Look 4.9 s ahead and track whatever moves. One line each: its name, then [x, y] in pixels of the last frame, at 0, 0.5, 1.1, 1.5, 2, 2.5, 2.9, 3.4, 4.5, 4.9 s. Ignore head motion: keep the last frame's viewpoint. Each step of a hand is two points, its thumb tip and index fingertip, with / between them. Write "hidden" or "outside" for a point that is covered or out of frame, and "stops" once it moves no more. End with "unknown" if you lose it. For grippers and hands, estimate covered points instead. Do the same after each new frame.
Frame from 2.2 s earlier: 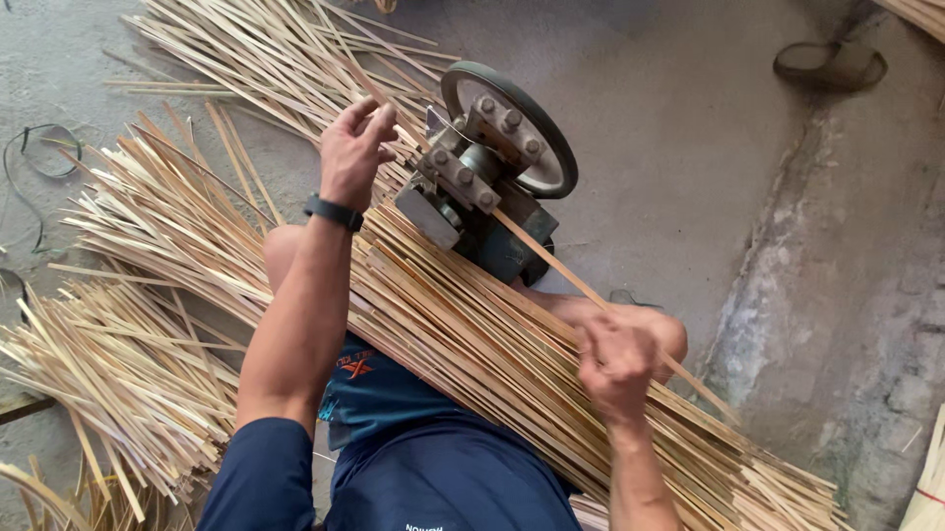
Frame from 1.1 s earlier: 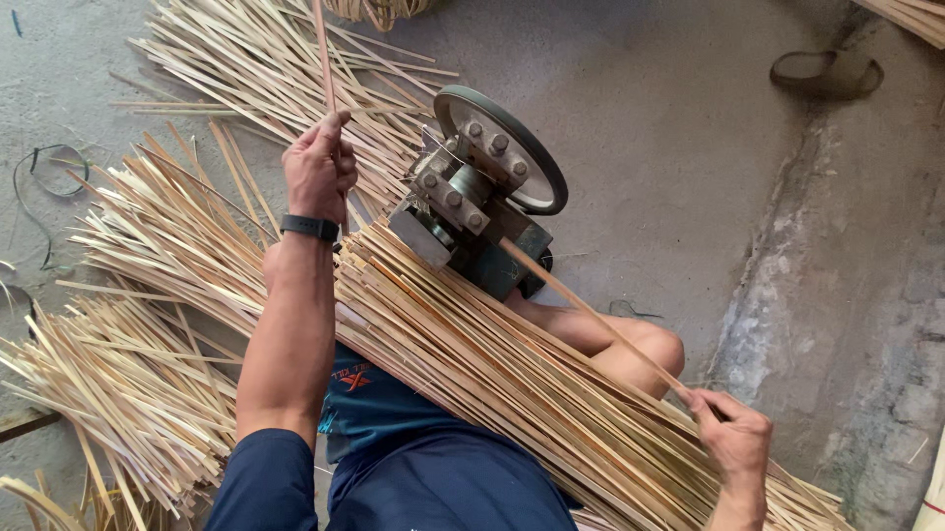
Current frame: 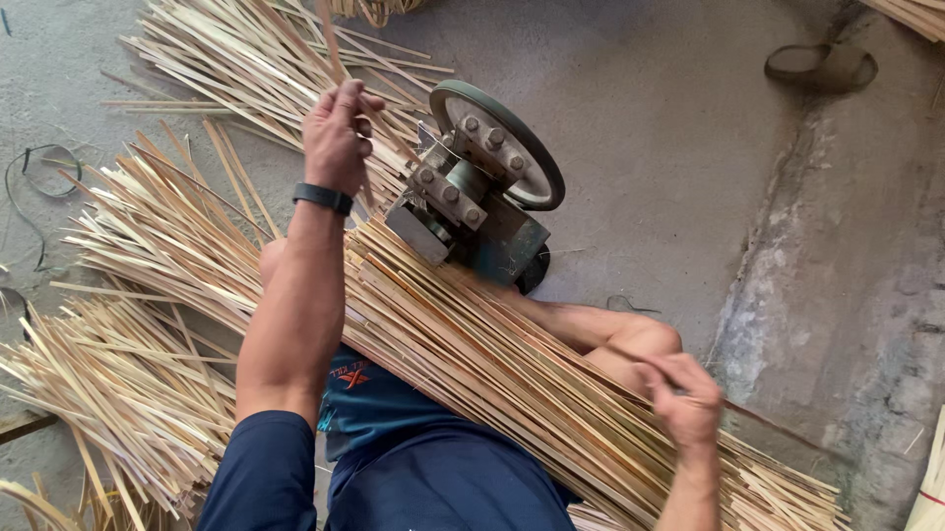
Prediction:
small bunch of bamboo strips: [338, 71] [324, 81] [351, 76] [314, 71] [300, 80] [348, 86] [338, 82] [270, 80] stops
thin bamboo strip: [650, 366] [568, 293] [332, 79] hidden hidden hidden hidden hidden hidden hidden
thin bamboo strip: hidden hidden hidden [571, 330] [658, 353] [566, 291] [389, 137] hidden hidden hidden
left hand: [349, 82]/[362, 89] [342, 97]/[351, 115] [369, 93]/[374, 111] [326, 79]/[347, 83] [314, 99]/[337, 108] [378, 107]/[380, 111] [358, 91]/[364, 105] [268, 78]/[298, 81] [297, 79]/[312, 88] [295, 104]/[313, 119]
right hand: [638, 365]/[641, 356] [587, 333]/[595, 318] [572, 359]/[567, 352] [564, 353]/[571, 330] [686, 375]/[688, 366] [549, 332]/[550, 318] [596, 350]/[597, 343] [650, 350]/[651, 346] [575, 372]/[575, 360] [666, 370]/[666, 361]

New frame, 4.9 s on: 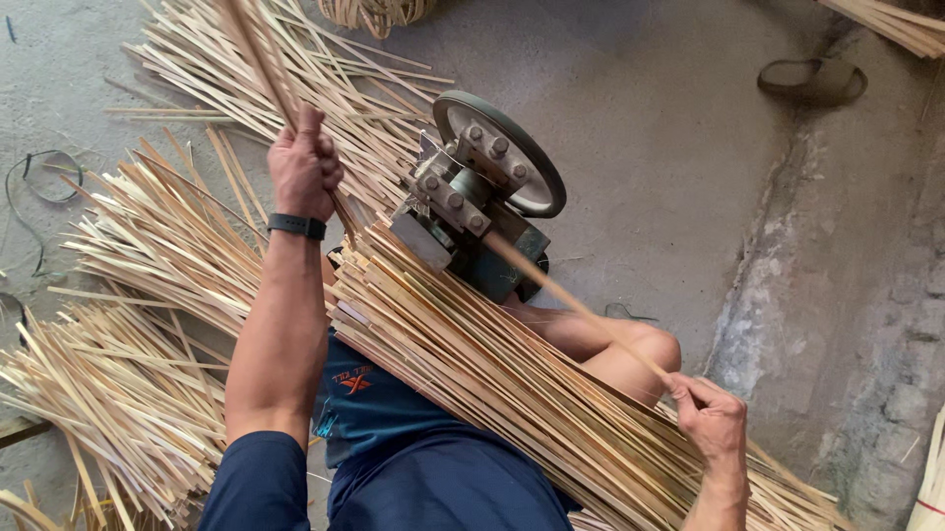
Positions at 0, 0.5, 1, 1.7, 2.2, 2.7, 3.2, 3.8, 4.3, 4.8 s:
small bunch of bamboo strips: [278, 86] [338, 92] [345, 88] [291, 80] [338, 93] [343, 85] [305, 82] [294, 92] [328, 89] [345, 87]
thin bamboo strip: [650, 364] [534, 270] hidden hidden hidden hidden hidden hidden hidden hidden
thin bamboo strip: hidden hidden hidden [657, 388] [559, 293] [389, 130] hidden hidden hidden hidden
thin bamboo strip: hidden hidden hidden hidden hidden hidden hidden [669, 383] [558, 291] [390, 141]
left hand: [304, 110]/[321, 124] [377, 118]/[371, 124] [372, 105]/[375, 113] [308, 87]/[324, 99] [379, 114]/[376, 116] [368, 92]/[370, 104] [320, 75]/[337, 84] [321, 103]/[326, 120] [371, 114]/[358, 112] [375, 105]/[375, 112]
right hand: [667, 376]/[667, 368] [550, 346]/[562, 328] [546, 377]/[560, 362] [776, 474]/[780, 480] [738, 415]/[754, 421] [542, 356]/[548, 350] [561, 377]/[565, 368] [721, 423]/[724, 417] [630, 378]/[646, 357] [494, 354]/[506, 329]

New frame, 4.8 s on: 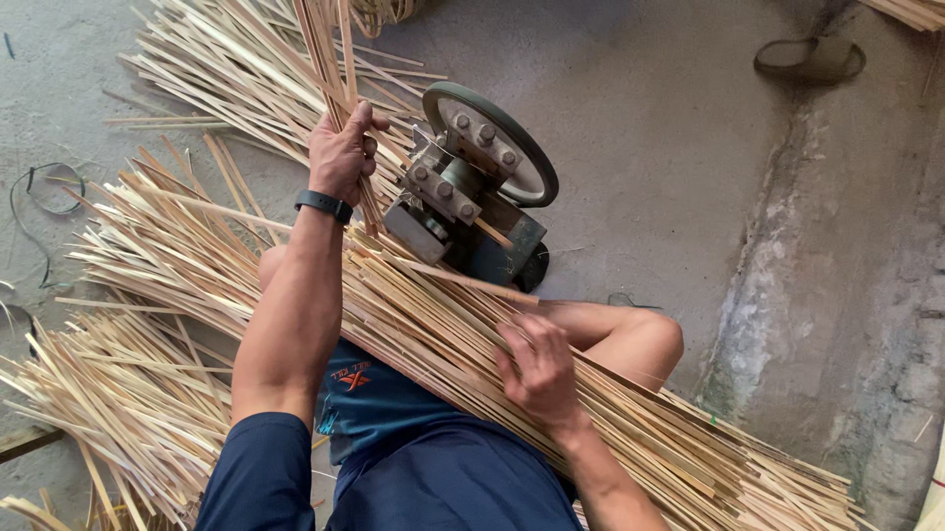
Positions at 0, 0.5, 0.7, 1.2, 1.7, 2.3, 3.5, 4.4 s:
small bunch of bamboo strips: [334, 86] [332, 84] [314, 81] [291, 78] [307, 92] [316, 92] [272, 75] [308, 89]
thin bamboo strip: hidden hidden hidden hidden [703, 400] [661, 350] hidden hidden
thin bamboo strip: hidden hidden hidden hidden hidden hidden [577, 353] [660, 346]
left hand: [363, 103]/[364, 109] [361, 104]/[363, 114] [332, 84]/[344, 92] [302, 77]/[321, 83] [328, 96]/[331, 96] [360, 105]/[354, 107] [280, 67]/[304, 72] [357, 118]/[349, 111]
right hand: [492, 347]/[503, 322] [493, 290]/[497, 282] [615, 386]/[619, 376] [556, 349]/[563, 341] [653, 378]/[650, 366] [659, 355]/[663, 346] [620, 378]/[611, 373] [686, 363]/[691, 359]

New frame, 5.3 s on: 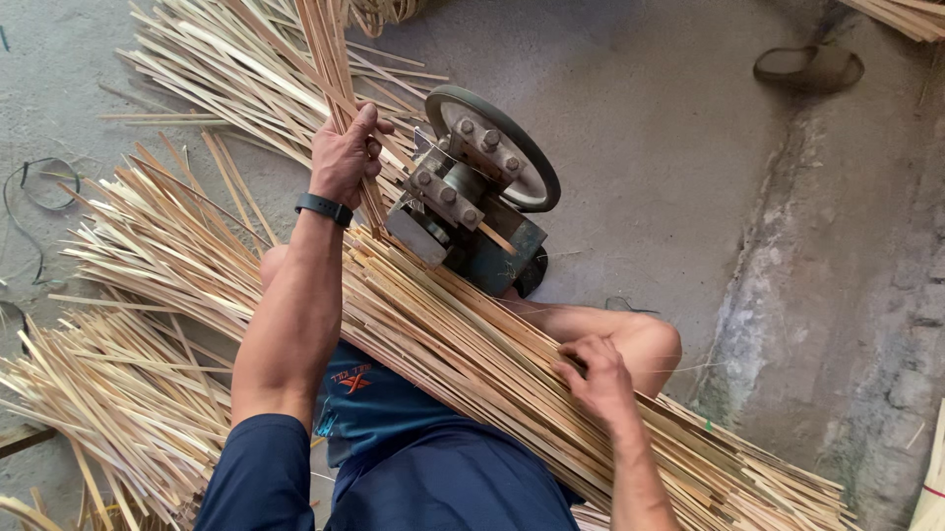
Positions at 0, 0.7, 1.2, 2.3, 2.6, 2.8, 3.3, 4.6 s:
small bunch of bamboo strips: [337, 86] [281, 80] [340, 85] [302, 84] [295, 86] [321, 84] [341, 84] [333, 81]
thin bamboo strip: hidden [631, 346] [525, 263] hidden hidden hidden hidden hidden
thin bamboo strip: hidden hidden hidden [649, 361] [628, 340] [561, 289] [374, 136] hidden
left hand: [368, 107]/[372, 106] [312, 85]/[322, 95] [377, 111]/[377, 109] [326, 89]/[340, 94] [331, 93]/[338, 107] [374, 116]/[368, 114] [372, 108]/[376, 109] [370, 103]/[369, 107]
right hand: [554, 365]/[561, 348] [628, 336]/[630, 329] [537, 334]/[539, 321] [670, 375]/[667, 370] [637, 343]/[636, 337] [581, 333]/[590, 317] [565, 346]/[564, 337] [563, 343]/[567, 339]

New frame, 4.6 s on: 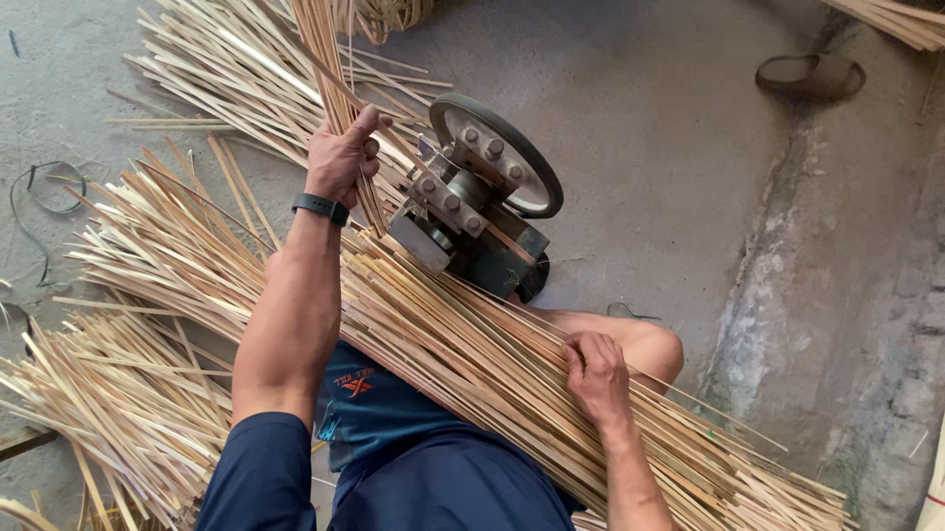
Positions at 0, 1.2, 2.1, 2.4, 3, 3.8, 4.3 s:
small bunch of bamboo strips: [334, 89] [288, 98] [284, 99] [313, 101] [339, 93] [290, 94] [336, 94]
thin bamboo strip: hidden hidden [663, 364] [609, 336] [382, 148] hidden hidden
thin bamboo strip: hidden hidden hidden hidden hidden [638, 351] [444, 203]
left hand: [370, 110]/[369, 114] [325, 109]/[328, 112] [328, 118]/[321, 116] [369, 134]/[351, 126] [379, 120]/[374, 119] [339, 114]/[336, 118] [372, 119]/[369, 123]
right hand: [563, 347]/[567, 343] [581, 350]/[580, 344] [681, 382]/[683, 376] [619, 346]/[617, 337] [568, 347]/[570, 340] [632, 349]/[639, 339] [552, 352]/[558, 340]

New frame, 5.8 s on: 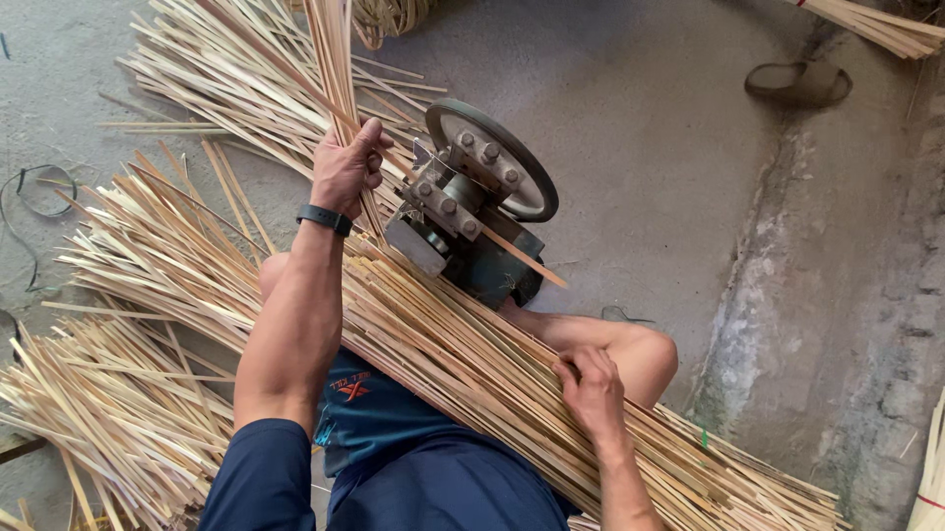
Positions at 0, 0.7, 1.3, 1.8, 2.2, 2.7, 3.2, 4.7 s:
small bunch of bamboo strips: [340, 97] [288, 96] [337, 93] [304, 91] [288, 96] [321, 101] [347, 97] [342, 93]
thin bamboo strip: hidden [629, 358] [394, 158] hidden hidden hidden hidden hidden
thin bamboo strip: hidden hidden hidden hidden [604, 376] [666, 380] [441, 186] hidden
left hand: [375, 120]/[372, 125] [318, 100]/[320, 113] [374, 118]/[365, 114] [331, 95]/[334, 105] [318, 98]/[316, 101] [366, 126]/[351, 116] [380, 118]/[377, 117] [375, 116]/[367, 106]
right hand: [556, 363]/[564, 357] [630, 368]/[637, 359] [552, 361]/[560, 346] [568, 369]/[573, 359] [634, 396]/[632, 388] [688, 396]/[693, 396] [547, 346]/[549, 338] [539, 369]/[543, 362]

